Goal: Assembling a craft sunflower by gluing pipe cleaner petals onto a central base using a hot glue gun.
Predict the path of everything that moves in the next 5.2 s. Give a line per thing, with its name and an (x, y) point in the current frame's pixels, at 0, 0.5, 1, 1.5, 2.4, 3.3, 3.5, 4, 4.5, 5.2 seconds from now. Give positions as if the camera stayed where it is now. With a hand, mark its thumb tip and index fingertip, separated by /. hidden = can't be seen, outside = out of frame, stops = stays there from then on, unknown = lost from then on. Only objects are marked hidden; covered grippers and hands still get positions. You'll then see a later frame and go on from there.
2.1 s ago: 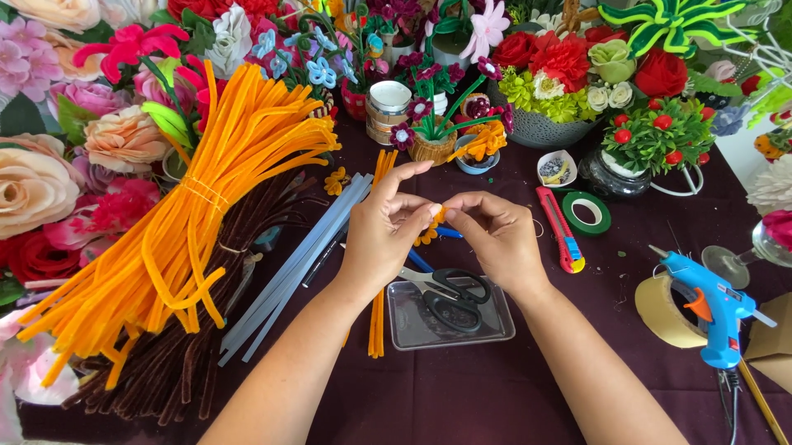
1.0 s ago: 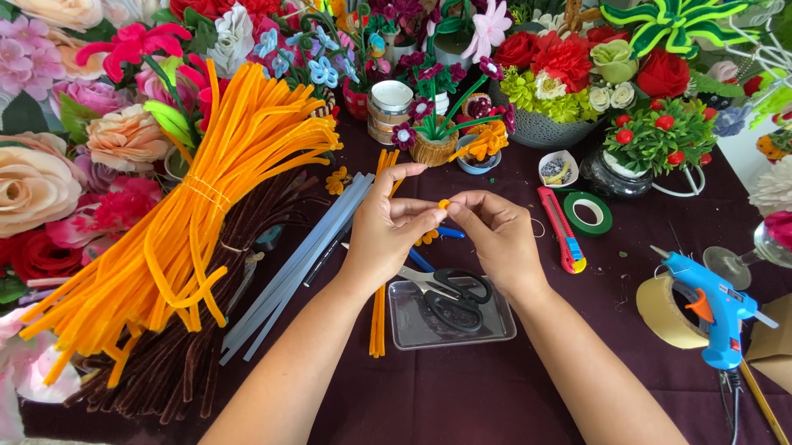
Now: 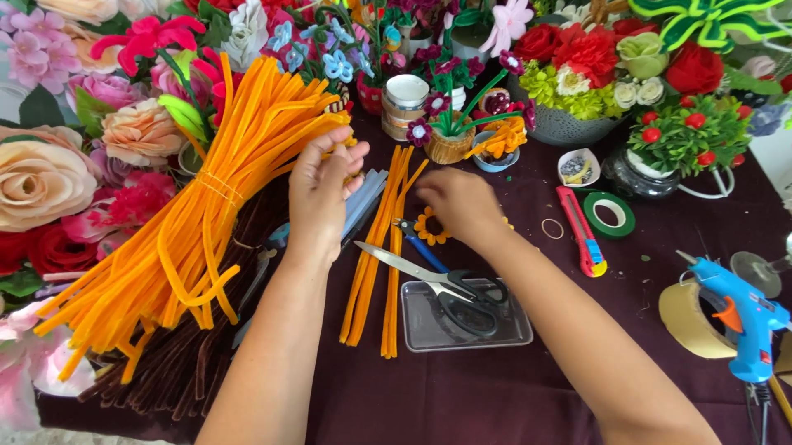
partial sunflower with brown center and a few orange petals: (370, 181) (386, 182) (404, 184) (450, 214) (457, 210) (454, 201) (459, 202) (512, 187) (567, 172) (567, 172)
full orange pipe cleaner sunflower with brown center: (433, 226) (433, 226) (433, 226) (433, 226) (433, 226) (433, 226) (433, 226) (433, 226) (433, 226) (448, 201)
left hand: (342, 154)/(350, 132) (333, 147)/(340, 129) (401, 178)/(403, 165) (437, 198)/(443, 193) (454, 203)/(446, 180) (444, 208)/(429, 163) (454, 216)/(435, 160) (416, 187)/(409, 160) (408, 184)/(400, 159) (427, 191)/(406, 155)
right hand: (421, 187)/(419, 183) (356, 173)/(355, 171) (415, 184)/(410, 182) (460, 208)/(452, 211) (473, 214)/(464, 215) (477, 207)/(468, 191) (467, 209)/(467, 197) (525, 183)/(521, 178) (476, 198)/(480, 198) (456, 198)/(460, 176)

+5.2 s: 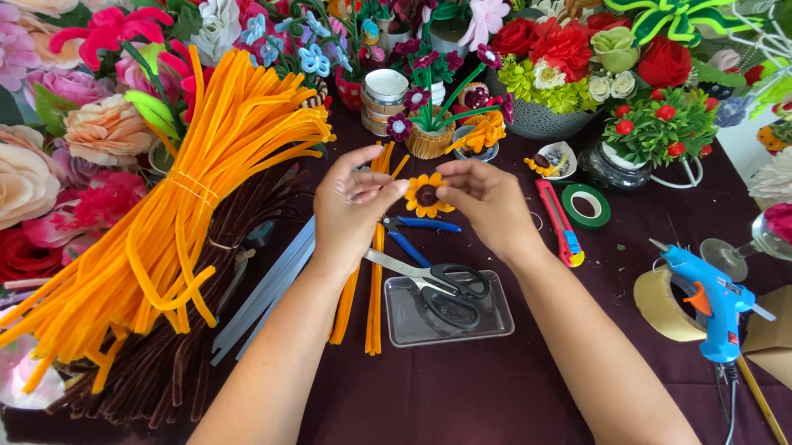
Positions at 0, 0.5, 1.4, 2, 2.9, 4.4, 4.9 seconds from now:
full orange pipe cleaner sunflower with brown center: (427, 195) (438, 205) (439, 210) (440, 197) (435, 195) (437, 206) (439, 200)
left hand: (406, 186)/(384, 150) (439, 205)/(440, 199) (438, 211)/(440, 206) (432, 198)/(434, 195) (429, 202)/(425, 182) (439, 214)/(438, 183) (431, 204)/(430, 179)
right hand: (435, 192)/(439, 170) (451, 189)/(447, 187) (462, 188)/(449, 173) (451, 202)/(455, 176) (450, 197)/(458, 176) (447, 197)/(473, 188) (462, 195)/(476, 184)

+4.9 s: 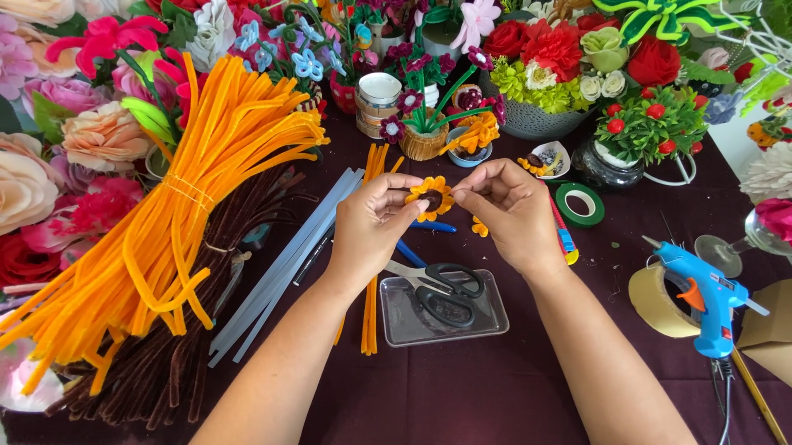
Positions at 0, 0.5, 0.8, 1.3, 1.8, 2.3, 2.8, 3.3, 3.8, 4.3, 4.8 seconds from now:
full orange pipe cleaner sunflower with brown center: (431, 199) (407, 184) (399, 181) (360, 156) (385, 170) (384, 173) (382, 174) (383, 176) (381, 176) (382, 175) (389, 177)
black-handled scissors: (426, 279) (426, 279) (427, 278) (477, 213) (442, 207) (446, 204) (439, 206) (436, 210) stops
left hand: (423, 203)/(422, 179) (407, 192)/(405, 168) (392, 187)/(377, 145) (356, 161)/(328, 123) (384, 175)/(364, 143) (385, 177)/(357, 143) (386, 179)/(352, 148) stops
right hand: (453, 194)/(467, 183) (444, 251)/(439, 238) (441, 299)/(439, 267) (480, 260)/(504, 227) (453, 242)/(477, 205) (443, 239)/(481, 207) (429, 256)/(474, 219) (423, 260)/(468, 223) (419, 258)/(467, 227) (418, 259)/(465, 230) (419, 263)/(459, 227)

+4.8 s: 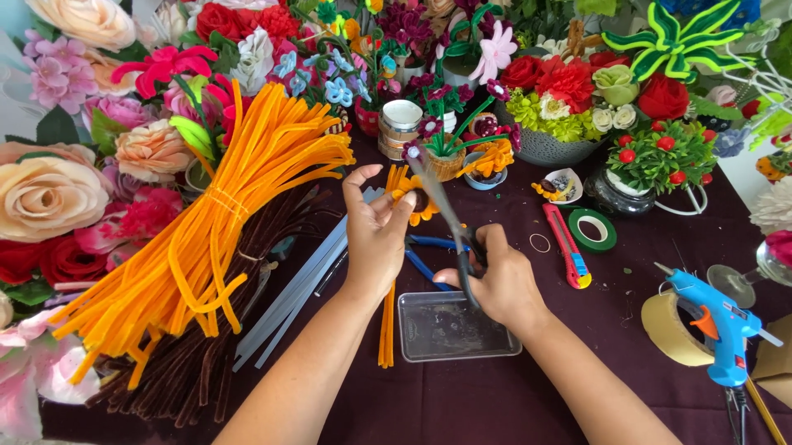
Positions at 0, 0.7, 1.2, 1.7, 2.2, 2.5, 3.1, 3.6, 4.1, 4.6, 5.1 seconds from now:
full orange pipe cleaner sunflower with brown center: (412, 197) (400, 183) (425, 195) (453, 221) (454, 220) (451, 225) (455, 223) (452, 217) (447, 223) (451, 223) (431, 223)
black-handled scissors: (457, 232) (428, 276) (429, 282) stops
left hand: (413, 198)/(382, 171) (392, 183)/(359, 153) (419, 198)/(384, 163) (449, 222)/(423, 177) (454, 228)/(431, 187) (459, 231)/(457, 215) (439, 204)/(459, 234) (456, 228)/(450, 207) (454, 226)/(448, 210) (442, 210)/(445, 200) (429, 229)/(416, 193)
right hand: (436, 280)/(475, 247) (441, 300)/(450, 277) (466, 266)/(460, 259) (461, 212)/(454, 202) (473, 210)/(467, 201) (461, 220)/(459, 213) (456, 215)/(454, 208) (454, 225)/(452, 210) (451, 228)/(455, 207) (453, 227)/(458, 207) (481, 210)/(477, 203)

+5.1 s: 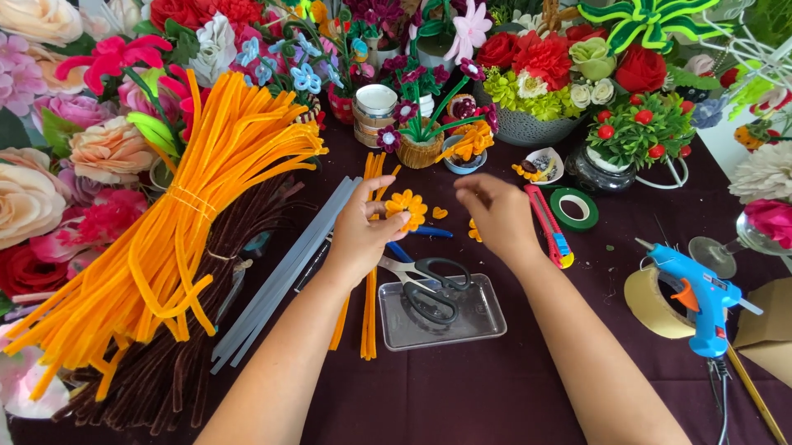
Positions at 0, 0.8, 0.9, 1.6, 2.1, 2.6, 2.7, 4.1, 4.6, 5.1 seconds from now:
full orange pipe cleaner sunflower with brown center: (405, 210) (413, 236) stops
left hand: (405, 216)/(391, 180) (427, 219)/(429, 202) (428, 221)/(436, 204) (428, 215)/(429, 188) (436, 215)/(437, 198) (429, 224)/(423, 177) (431, 224)/(422, 177) (436, 218)/(442, 197) (434, 224)/(441, 196) (437, 225)/(441, 198)
right hand: (460, 194)/(455, 187) (440, 217)/(434, 206) (438, 220)/(432, 207) (442, 216)/(450, 201) (447, 204)/(462, 192) (443, 213)/(432, 206) (443, 215)/(434, 212) (444, 215)/(442, 210) stops

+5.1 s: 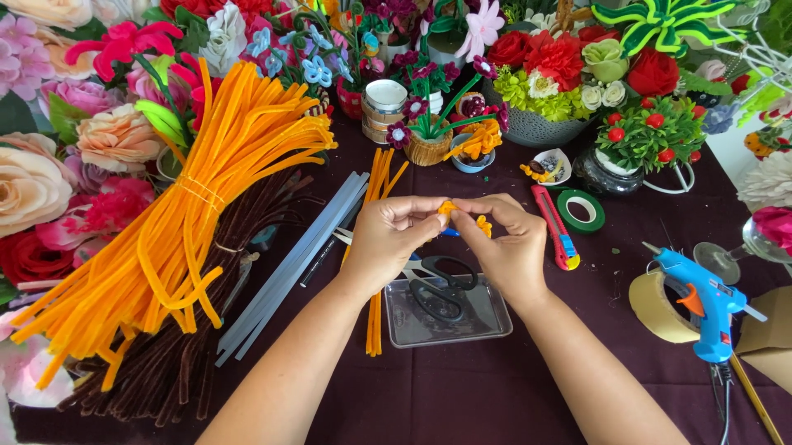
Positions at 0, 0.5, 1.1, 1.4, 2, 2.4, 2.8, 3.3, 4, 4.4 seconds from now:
left hand: (446, 224)/(451, 197) (442, 217)/(445, 197) (441, 211)/(444, 195) (442, 206)/(444, 193) (444, 212)/(447, 199) (440, 210)/(440, 196) (445, 206)/(449, 197) (448, 216)/(450, 210) (442, 209)/(445, 205) (442, 209)/(446, 205)
right hand: (453, 214)/(457, 210) (450, 210)/(451, 203) (443, 211)/(445, 207) (462, 200)/(451, 197) (453, 205)/(450, 206) (457, 204)/(445, 209) (449, 203)/(446, 204) (456, 205)/(450, 211) stops

